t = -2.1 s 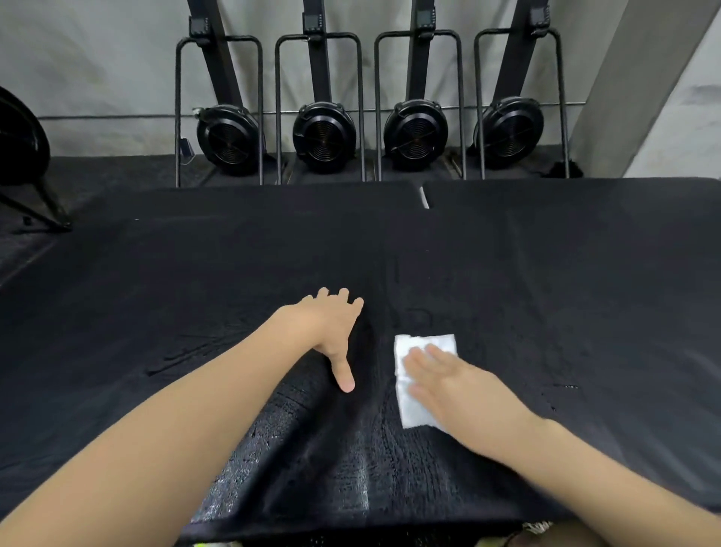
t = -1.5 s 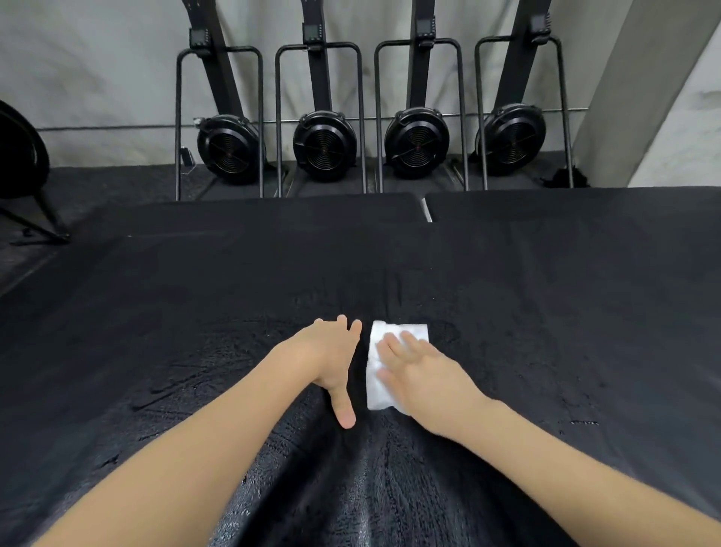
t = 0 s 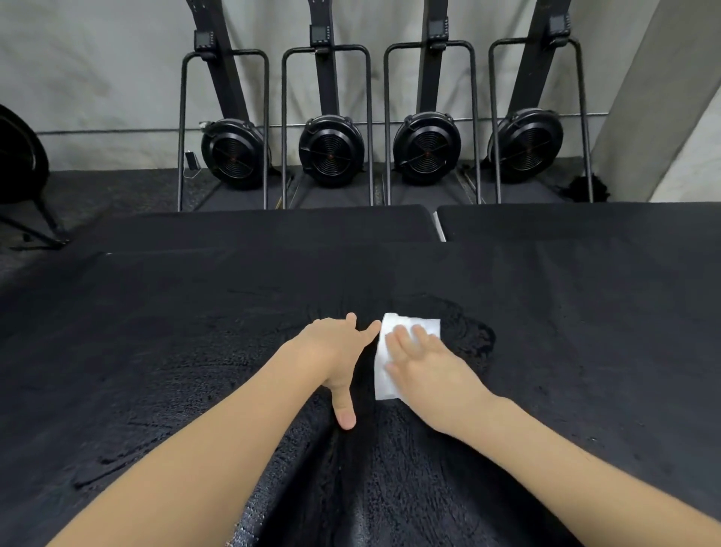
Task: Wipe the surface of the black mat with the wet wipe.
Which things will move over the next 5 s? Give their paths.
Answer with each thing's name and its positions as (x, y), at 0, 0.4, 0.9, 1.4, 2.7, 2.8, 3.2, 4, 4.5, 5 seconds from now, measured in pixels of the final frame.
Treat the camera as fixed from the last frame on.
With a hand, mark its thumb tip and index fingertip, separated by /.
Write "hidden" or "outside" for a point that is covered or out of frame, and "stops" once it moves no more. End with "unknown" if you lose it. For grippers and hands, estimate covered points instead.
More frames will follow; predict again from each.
white wet wipe: (406, 356) (440, 321) (420, 286) (416, 266) (402, 250) (413, 250) (395, 255) (479, 288) (491, 309) (511, 349)
left hand: (345, 423)/(380, 312) (349, 425)/(380, 311) (345, 422)/(381, 309) (346, 421)/(382, 310) (368, 341)/(372, 285) (368, 342)/(372, 287) (366, 342)/(369, 288) (367, 340)/(370, 283) stops
right hand: (419, 384)/(410, 373) (446, 342)/(438, 323) (423, 294)/(415, 279) (417, 276)/(411, 269) (403, 260)/(401, 251) (413, 261)/(411, 250) (396, 264)/(395, 246) (482, 289)/(474, 291) (496, 313)/(492, 314) (512, 348)/(502, 321)

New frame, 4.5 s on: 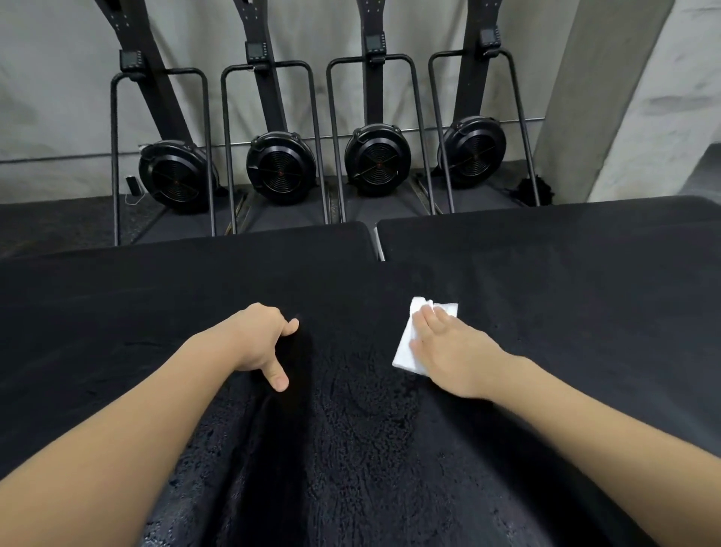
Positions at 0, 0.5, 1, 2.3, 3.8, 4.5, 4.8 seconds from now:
white wet wipe: (425, 336) (443, 384) (465, 467) outside outside outside outside
left hand: (285, 388)/(293, 317) (284, 386)/(293, 316) (276, 378)/(309, 353) outside outside outside outside
right hand: (426, 342)/(429, 339) (439, 387)/(435, 349) (465, 489)/(449, 414) outside outside outside outside

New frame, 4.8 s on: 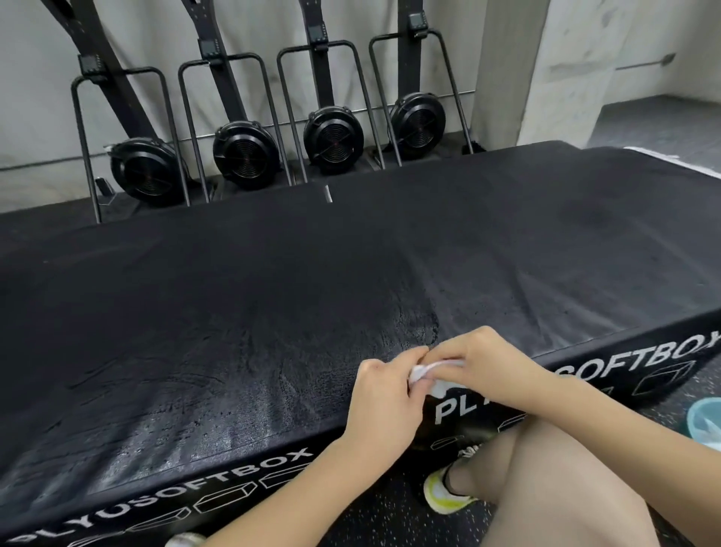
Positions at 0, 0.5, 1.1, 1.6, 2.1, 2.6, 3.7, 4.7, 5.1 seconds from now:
white wet wipe: (437, 376) (398, 364) (390, 340) (312, 284) (263, 404) (319, 361) (320, 431) (342, 374) (318, 283)
large black mat: (341, 291) (341, 291) (342, 283) (332, 248) (332, 297) (342, 300) stops
left hand: (430, 372)/(426, 344) (369, 355)/(382, 351) (365, 412)/(391, 359) (267, 356)/(320, 306) (279, 425)/(282, 414) (301, 370)/(310, 376) (315, 452)/(330, 443) (333, 408)/(357, 390) (304, 299)/(323, 295)
right hand: (424, 367)/(421, 369) (439, 354)/(426, 325) (450, 389)/(426, 345) (374, 322)/(359, 290) (316, 435)/(315, 405) (367, 326)/(369, 303) stops

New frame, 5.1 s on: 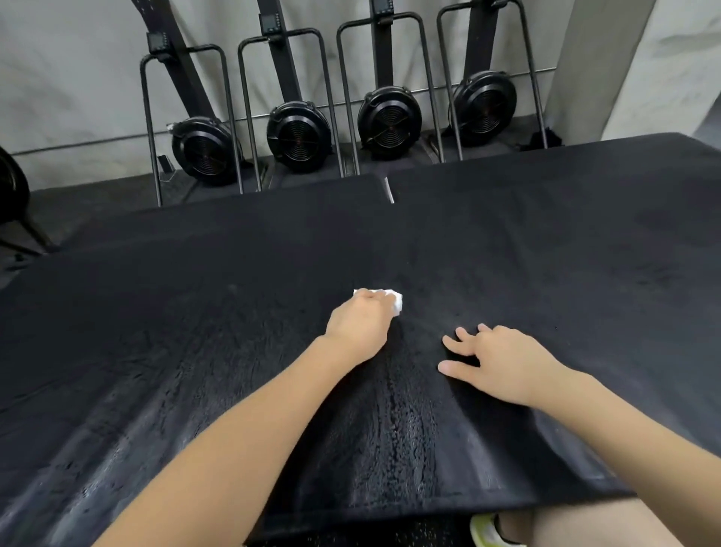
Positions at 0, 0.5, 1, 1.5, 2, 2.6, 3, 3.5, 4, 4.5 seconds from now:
white wet wipe: (382, 302) (380, 297) (386, 289) (377, 257) (373, 206) (393, 209) (402, 230) (409, 257) (417, 292) (416, 297)
left hand: (365, 319)/(388, 317) (372, 313)/(392, 310) (387, 297)/(395, 300) (378, 267)/(387, 259) (365, 207)/(366, 207) (387, 213)/(395, 213) (399, 233)/(408, 240) unknown
right hand: (440, 363)/(441, 337) (428, 310)/(418, 273) (424, 290)/(418, 265) (415, 269)/(408, 238) (415, 270)/(406, 240) (413, 271)/(404, 241) (413, 274)/(417, 240) (425, 269)/(418, 233) (426, 266)/(423, 244) (443, 332)/(438, 287)

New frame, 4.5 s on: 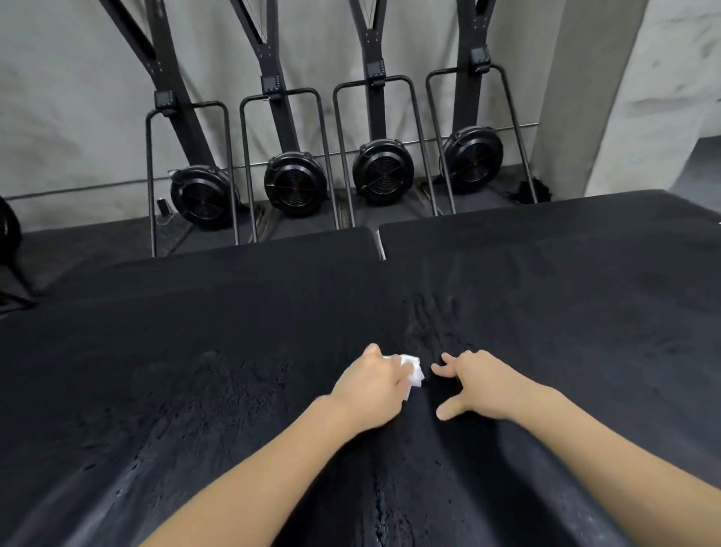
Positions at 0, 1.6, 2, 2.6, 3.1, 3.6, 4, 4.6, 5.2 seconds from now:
white wet wipe: (406, 372) (430, 481) (442, 522) outside outside outside outside outside outside
left hand: (398, 375)/(415, 383) (419, 484)/(427, 475) unknown
right hand: (436, 414)/(430, 357) (457, 483)/(443, 420) (455, 486)/(446, 422) (456, 485)/(446, 424) (457, 485)/(449, 425) (457, 484)/(449, 427) (457, 482)/(450, 426) (455, 480)/(449, 426) (535, 523)/(515, 491)

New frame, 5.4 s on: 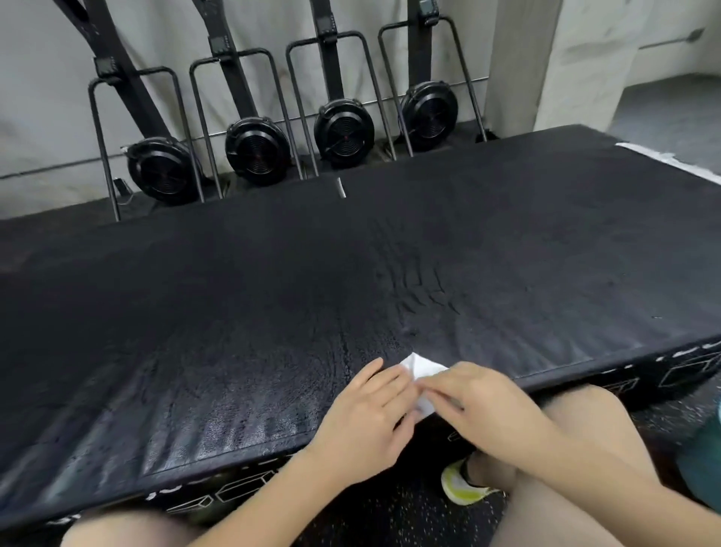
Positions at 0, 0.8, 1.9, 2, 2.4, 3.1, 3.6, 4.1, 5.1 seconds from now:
white wet wipe: (421, 382) (406, 359) (384, 295) (390, 281) (379, 291) (378, 276) (366, 239) (357, 237) (346, 195)
left hand: (414, 413)/(417, 387) (369, 372)/(370, 302) (369, 372)/(369, 303) (370, 372)/(368, 302) (368, 370)/(368, 302) (345, 305)/(342, 259) (349, 308)/(350, 264) (348, 313)/(350, 264) (346, 293)/(342, 247)
right hand: (427, 395)/(421, 392) (407, 369)/(401, 359) (383, 301)/(374, 300) (394, 284)/(388, 283) (381, 295)/(375, 299) (381, 276)/(380, 285) (372, 241)/(381, 250) (368, 238)/(370, 246) (351, 200)/(355, 212)

